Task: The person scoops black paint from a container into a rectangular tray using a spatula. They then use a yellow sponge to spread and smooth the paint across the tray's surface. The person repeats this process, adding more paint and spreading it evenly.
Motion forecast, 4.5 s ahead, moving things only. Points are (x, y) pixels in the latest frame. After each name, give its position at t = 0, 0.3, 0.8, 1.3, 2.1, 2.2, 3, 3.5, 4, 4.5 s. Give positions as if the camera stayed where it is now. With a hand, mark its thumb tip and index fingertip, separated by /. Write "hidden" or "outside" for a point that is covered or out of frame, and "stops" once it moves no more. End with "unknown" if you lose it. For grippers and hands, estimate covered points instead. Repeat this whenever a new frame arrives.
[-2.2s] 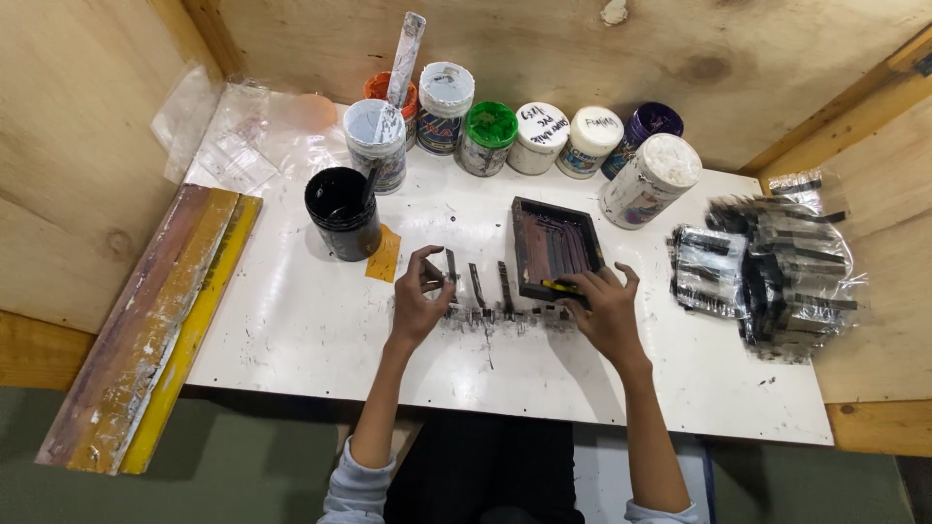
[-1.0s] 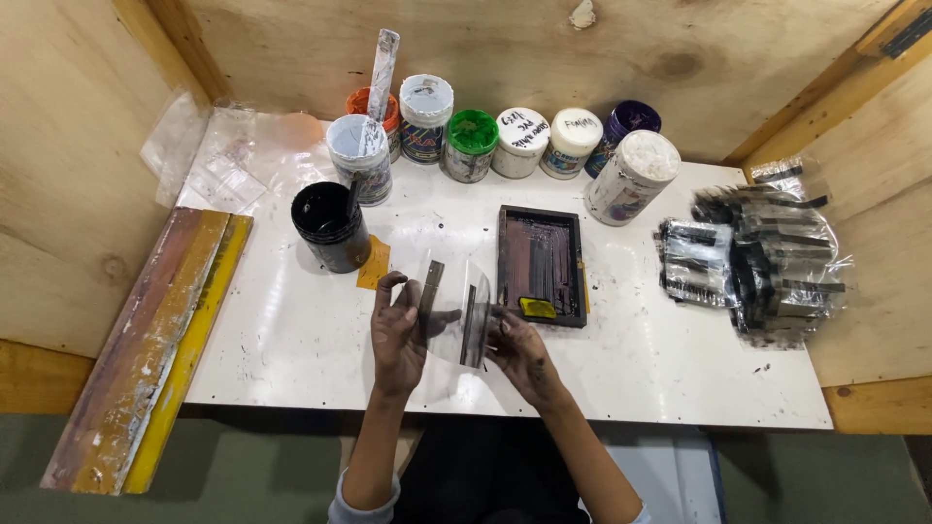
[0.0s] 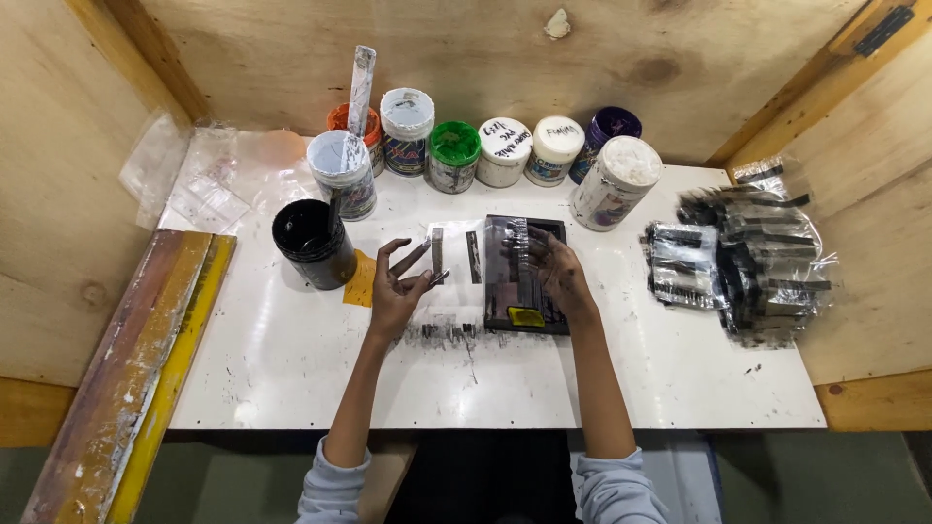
clear plastic sheet with black stripes: (475, 258) (480, 263) (482, 276) (612, 218) (765, 265) (765, 265) hidden hidden hidden hidden
left hand: (427, 275)/(408, 244) (433, 278)/(413, 243) (436, 279)/(413, 247) (435, 273)/(438, 269) (353, 261)/(419, 235) (349, 262)/(418, 233) (314, 309)/(377, 290) (226, 236)/(224, 223) (226, 218)/(211, 214) (162, 204)/(145, 189)
right hand: (548, 234)/(527, 227) (532, 252)/(528, 233) (531, 256)/(524, 240) (644, 238)/(653, 226) (705, 285)/(740, 297) (704, 274)/(741, 289) (693, 272)/(668, 222) (683, 274)/(671, 238) stops

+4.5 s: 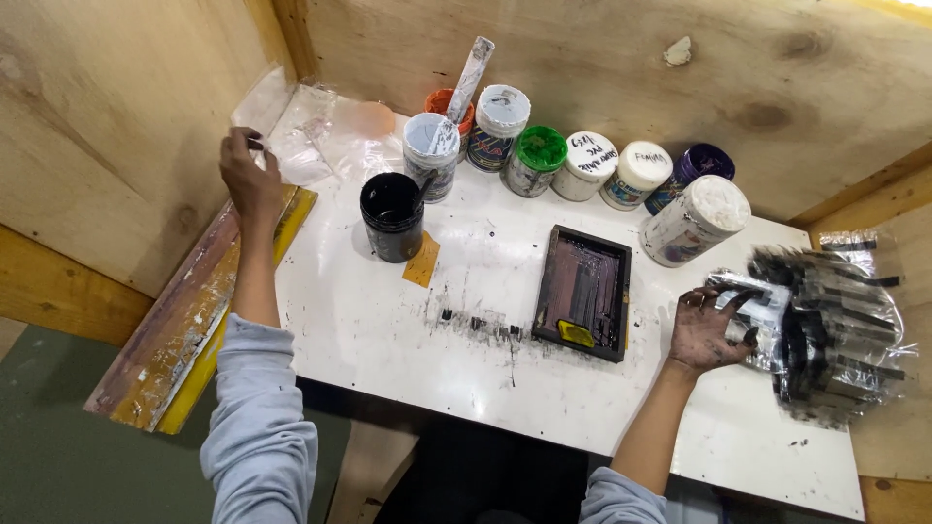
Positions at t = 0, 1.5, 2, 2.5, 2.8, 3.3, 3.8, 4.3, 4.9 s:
blank clear plastic sheet: (288, 153) (505, 249) (510, 252) (521, 260) (538, 287) (539, 291) (542, 289) (530, 295) (529, 296)
black rectangular tray: (582, 293) (607, 296) (670, 334) stops
left hand: (267, 155)/(258, 139) (497, 266)/(486, 231) (492, 283)/(469, 243) (486, 279)/(461, 243) (490, 260)/(451, 223) (511, 300)/(512, 281) (471, 269)/(473, 257) (455, 280)/(453, 272) (457, 281)/(450, 271)
right hand: (757, 333)/(747, 296) (648, 298)/(666, 281) (636, 280)/(654, 258) (560, 303)/(575, 261) (589, 311)/(595, 268) (599, 307)/(600, 268) (612, 290)/(599, 262) (604, 290)/(586, 285) (611, 295)/(593, 301)

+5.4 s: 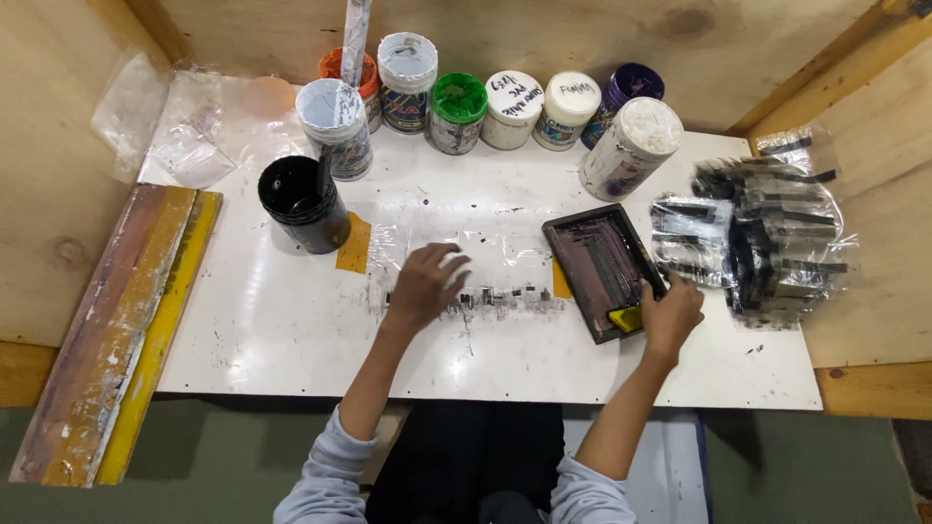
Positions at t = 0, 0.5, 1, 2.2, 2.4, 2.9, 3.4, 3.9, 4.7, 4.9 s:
blank clear plastic sheet: (466, 258) (428, 263) stops
black rectangular tray: (606, 271) (618, 266) (548, 259) (534, 260) stops
black paint container: (304, 204) (304, 204) (304, 204) (299, 205) (299, 199) (388, 270) (433, 334) stops
long black spatula: (325, 173) (325, 173) (325, 173) (325, 173) (325, 173) (325, 173) (496, 337) (497, 336) (511, 337) (529, 325)
left hand: (466, 270)/(469, 260) (536, 304)/(535, 274) (502, 250)/(500, 227) (338, 236)/(239, 220) (344, 230)/(244, 200) (418, 311)/(338, 282) (454, 353)/(398, 356) (451, 346)/(407, 360) (455, 358)/(400, 349) (454, 354)/(395, 344)
right hand: (646, 285)/(666, 278) (665, 297)/(678, 292) (597, 287)/(607, 282) (582, 282)/(611, 263) (580, 278)/(593, 263) (499, 316)/(526, 275) (512, 372)/(513, 353) (507, 369)/(502, 370) (550, 369)/(545, 365) (605, 352)/(599, 349)

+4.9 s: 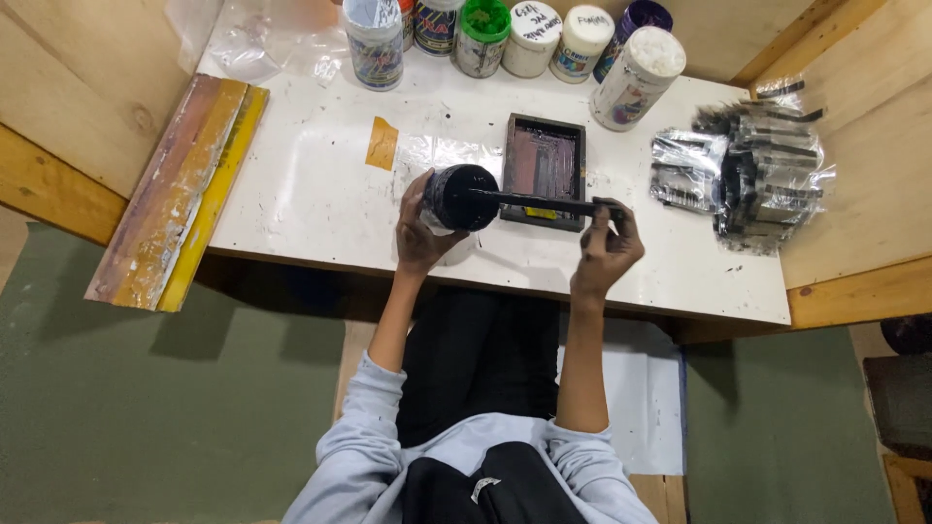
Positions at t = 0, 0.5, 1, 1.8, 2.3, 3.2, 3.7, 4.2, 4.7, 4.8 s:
black paint container: (460, 199) (456, 193) (456, 189) (454, 186) (456, 184) (455, 186) (456, 186) (456, 185) (423, 178) (391, 160)
long black spatula: (539, 202) (556, 196) (549, 178) (600, 152) (601, 153) (589, 123) (616, 133) (553, 161) (349, 23) (349, 23)
left hand: (473, 219)/(427, 194) (470, 208)/(420, 185) (474, 207)/(422, 174) (471, 204)/(408, 173) (469, 203)/(407, 170) (470, 206)/(409, 174) (470, 201)/(410, 169) (473, 198)/(415, 166) (451, 205)/(375, 170) (422, 190)/(344, 162)
right hand: (603, 209)/(598, 204) (631, 198)/(626, 194) (626, 177)/(618, 176) (657, 175)/(654, 177) (650, 166)/(654, 163) (624, 109)/(623, 107) (672, 144)/(676, 143) (623, 156)/(619, 154) (538, 167)/(552, 117) (548, 189)/(549, 162)

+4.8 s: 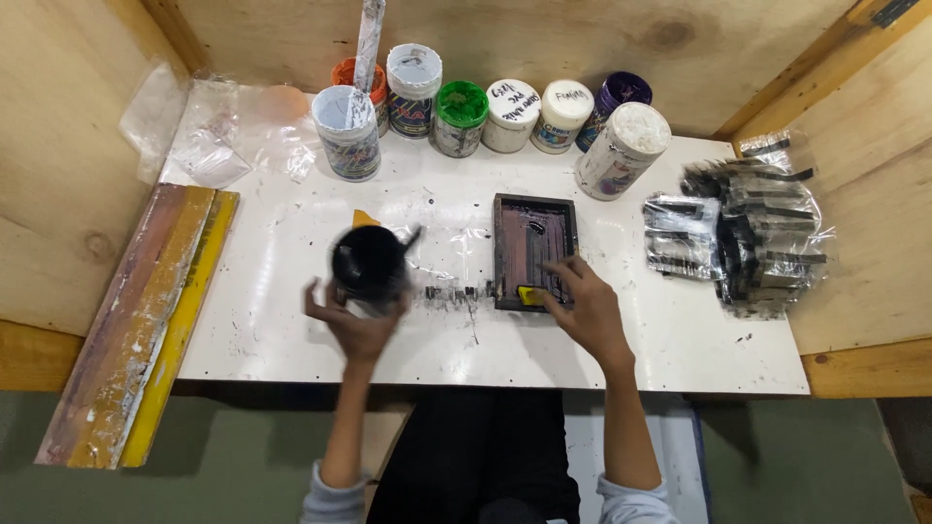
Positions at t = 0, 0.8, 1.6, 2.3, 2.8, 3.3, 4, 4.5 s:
small yellow sponge: (532, 295) (536, 291) (535, 214) (532, 241) (530, 267) (531, 285) (539, 218) (532, 241)
black paint container: (370, 268) (294, 205) stops
left hand: (406, 298)/(318, 283) (342, 228)/(241, 220) (542, 311)/(514, 242) (536, 311)/(509, 239) stops
right hand: (541, 297)/(540, 267) (543, 303)/(542, 287) (547, 220)/(545, 212) (548, 245)/(538, 239) (549, 273)/(537, 265) (549, 292)/(535, 283) (548, 222)/(547, 214) (546, 248)/(536, 240)

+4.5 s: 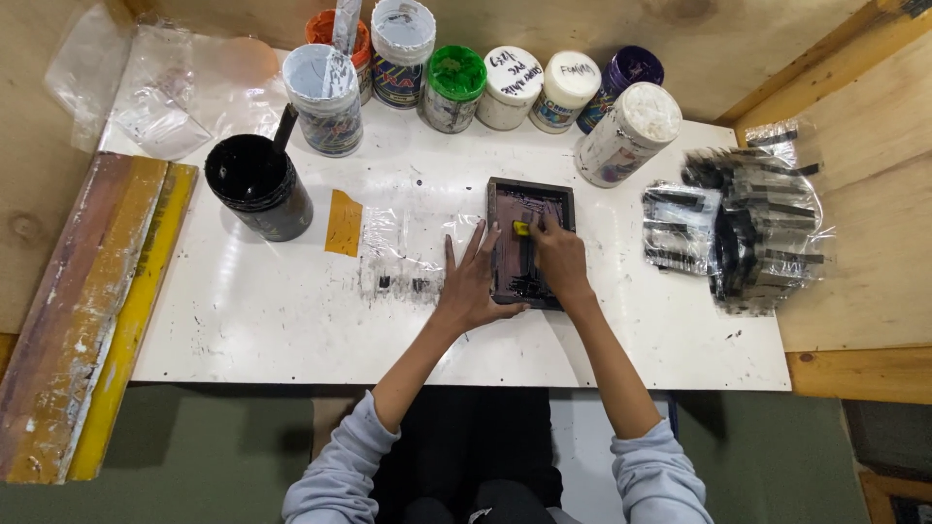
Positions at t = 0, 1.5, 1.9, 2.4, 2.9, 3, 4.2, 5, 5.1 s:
small yellow sponge: (523, 227) (525, 276) (523, 246) (524, 213) (522, 200) (523, 200) (557, 204) stops
right hand: (539, 237)/(529, 228) (540, 279)/(536, 269) (536, 248)/(533, 240) (534, 214)/(531, 204) (534, 201)/(532, 192) (535, 201)/(532, 193) (565, 222)/(575, 194) (567, 231)/(564, 202) (567, 230)/(567, 199)

